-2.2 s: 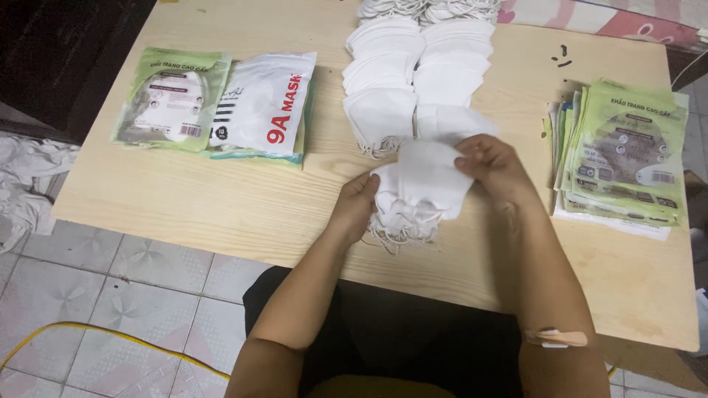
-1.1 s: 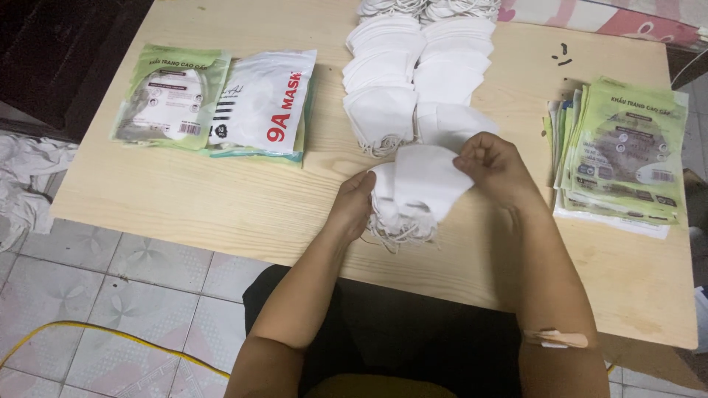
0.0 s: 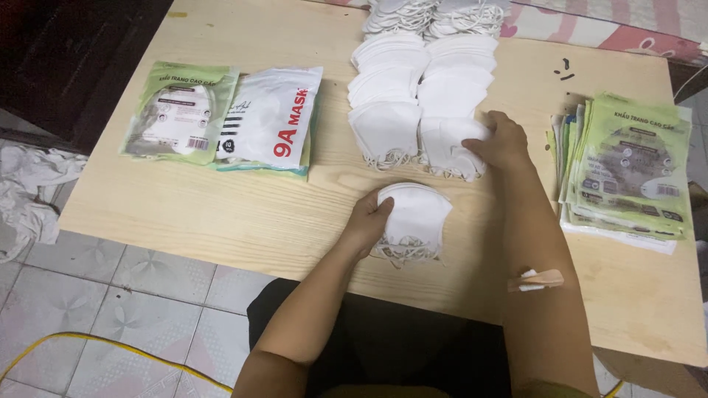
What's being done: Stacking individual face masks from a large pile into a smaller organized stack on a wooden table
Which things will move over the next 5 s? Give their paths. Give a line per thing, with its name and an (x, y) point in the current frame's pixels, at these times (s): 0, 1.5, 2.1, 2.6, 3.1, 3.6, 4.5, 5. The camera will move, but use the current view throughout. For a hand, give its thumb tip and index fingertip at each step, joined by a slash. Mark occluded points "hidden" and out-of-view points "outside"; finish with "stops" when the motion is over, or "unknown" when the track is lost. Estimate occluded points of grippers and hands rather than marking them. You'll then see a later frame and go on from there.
white face mask: (451, 144) (451, 144) (451, 150) (443, 205) (421, 218) hidden hidden hidden
white face mask: hidden hidden hidden hidden (453, 148) (459, 206) (421, 215) hidden
white face mask: hidden hidden hidden hidden hidden hidden (446, 149) (461, 150)
left hand: (391, 196)/(398, 190) (397, 198)/(401, 189) (395, 194)/(399, 185) (391, 190)/(395, 185) (394, 189)/(398, 187) (391, 188)/(398, 188) (400, 209)/(409, 202) (397, 208)/(408, 202)
right hand: (467, 140)/(491, 114) (454, 144)/(464, 116) (476, 138)/(479, 135) (452, 187)/(456, 176) (423, 199)/(427, 186) (466, 183)/(468, 176) (457, 157)/(480, 133) (480, 150)/(492, 136)

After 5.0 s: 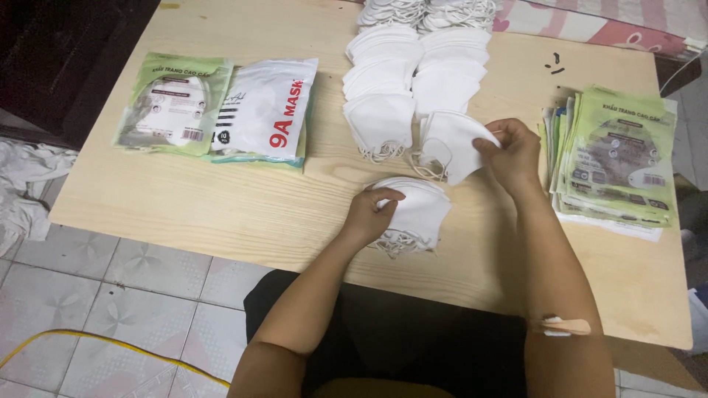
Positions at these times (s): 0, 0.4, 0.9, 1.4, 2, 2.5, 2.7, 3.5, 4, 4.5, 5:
white face mask: (456, 144) (444, 149) (442, 150) (444, 151) (441, 150) (445, 167) (420, 203) (419, 190) hidden hidden hidden
white face mask: hidden hidden hidden hidden hidden hidden (447, 147) (443, 146) (451, 165) (414, 194) hidden
white face mask: hidden hidden hidden hidden hidden hidden hidden hidden hidden (442, 139) (427, 192)
left hand: (393, 201)/(404, 196) (393, 201)/(405, 195) (393, 202)/(404, 196) (393, 202)/(403, 196) (393, 202)/(403, 197) (398, 195)/(404, 194) (396, 183)/(404, 194) (388, 184)/(398, 178) (379, 179)/(391, 172) stops
right hand: (475, 143)/(486, 129) (462, 155)/(474, 139) (460, 160)/(468, 154) (466, 164)/(477, 148) (469, 157)/(473, 148) (466, 152)/(469, 145) (436, 185)/(438, 178) (466, 151)/(473, 144) (477, 148)/(485, 134) (438, 178)/(440, 166) (449, 171)/(453, 159)

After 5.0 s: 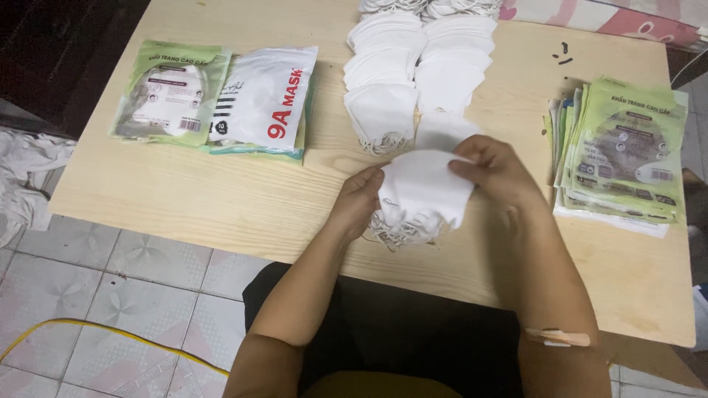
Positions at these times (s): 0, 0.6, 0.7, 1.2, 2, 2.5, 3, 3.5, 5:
stack of white face masks: (409, 206) (410, 205) (411, 205) (411, 204) (410, 202) (407, 203) (405, 208) (404, 199) (427, 136)
white face mask: (429, 186) (415, 197) hidden hidden hidden hidden hidden hidden hidden
white face mask: hidden (442, 142) (445, 143) (469, 125) (416, 191) hidden hidden hidden hidden
white face mask: hidden hidden hidden hidden (442, 135) (444, 134) (417, 183) (407, 186) hidden
left hand: (382, 171)/(394, 166) (387, 177)/(396, 172) (389, 178)/(398, 173) (385, 177)/(395, 172) (387, 176)/(394, 171) (388, 186)/(388, 162) (388, 166)/(395, 172) (377, 171)/(376, 165) (359, 161)/(370, 159)
right hand: (452, 165)/(456, 153) (459, 145)/(469, 135) (453, 153)/(473, 130) (496, 121)/(499, 119) (464, 136)/(472, 131) (460, 136)/(468, 130) (427, 183)/(433, 164) (428, 172)/(430, 162) (478, 159)/(483, 150)

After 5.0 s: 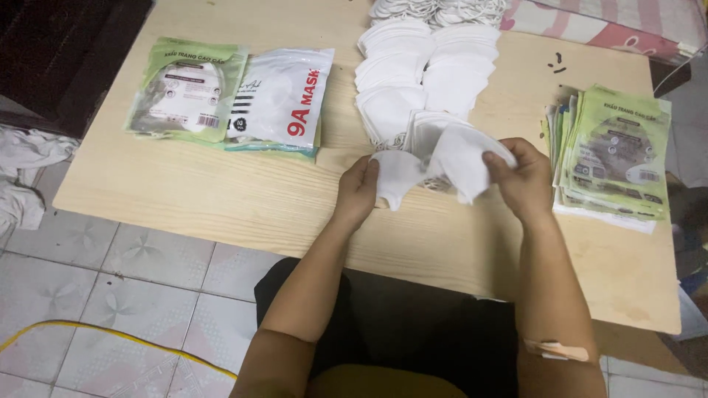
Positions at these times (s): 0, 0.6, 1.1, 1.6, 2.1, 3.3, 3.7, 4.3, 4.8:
small stack of white face masks: (396, 176) (414, 197) (405, 191) (395, 187) (391, 183) (394, 193) (408, 196) stops
white face mask: (467, 158) (421, 197) (407, 191) hidden hidden hidden hidden hidden hidden
white face mask: hidden hidden (435, 149) (439, 158) (457, 152) (429, 181) (412, 194) hidden hidden
left hand: (374, 160)/(383, 158) (398, 175)/(409, 171) (378, 167)/(389, 162) (369, 164)/(379, 161) (363, 161)/(373, 158) (382, 170)/(391, 165) (384, 168)/(396, 167) (387, 176)/(394, 170) (387, 177)/(394, 170)
right hand: (486, 159)/(491, 151) (429, 184)/(433, 181) (441, 155)/(458, 126) (454, 158)/(462, 147) (481, 144)/(485, 134) (453, 163)/(455, 157) (428, 177)/(428, 170) (454, 162)/(461, 148) (453, 168)/(461, 159)

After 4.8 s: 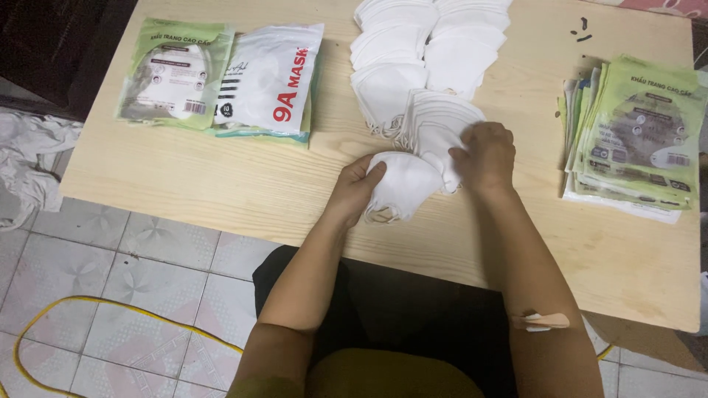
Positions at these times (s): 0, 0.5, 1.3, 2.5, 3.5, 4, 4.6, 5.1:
white face mask: (441, 144) (458, 140) (416, 176) (406, 182) hidden hidden hidden hidden
white face mask: hidden hidden hidden hidden (448, 161) (410, 182) hidden hidden
white face mask: hidden hidden hidden hidden hidden hidden (451, 137) (445, 167)
right hand: (456, 153)/(466, 143) (477, 132)/(496, 123) (428, 153)/(434, 139) (422, 162)/(425, 154) (456, 145)/(464, 134) (421, 165)/(427, 159) (459, 151)/(482, 117) (459, 145)/(459, 140)

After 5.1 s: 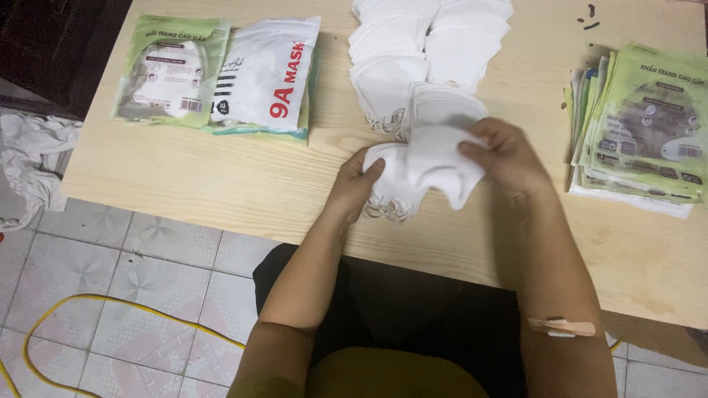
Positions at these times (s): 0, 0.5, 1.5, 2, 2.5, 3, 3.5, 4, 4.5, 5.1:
white face mask: (445, 163) (409, 177) hidden hidden hidden hidden hidden hidden hidden hidden
white face mask: hidden hidden (457, 129) (422, 161) (410, 169) (408, 171) hidden hidden hidden hidden
white face mask: hidden hidden hidden hidden hidden hidden (444, 121) (451, 126) (403, 162) (401, 168)
left hand: (382, 160)/(385, 147) (387, 161)/(387, 146) (376, 164)/(393, 158) (364, 140)/(389, 149) (371, 147)/(383, 149) (373, 143)/(387, 150) (376, 155)/(379, 147) (370, 154)/(379, 148) (368, 147)/(378, 142) (375, 152)/(383, 145)
right hand: (459, 140)/(459, 135) (420, 160)/(424, 157) (482, 122)/(492, 111) (453, 142)/(452, 127) (451, 148)/(446, 132) (435, 150)/(431, 140) (451, 144)/(481, 106) (468, 123)/(472, 118) (429, 156)/(426, 140) (427, 149)/(425, 137)

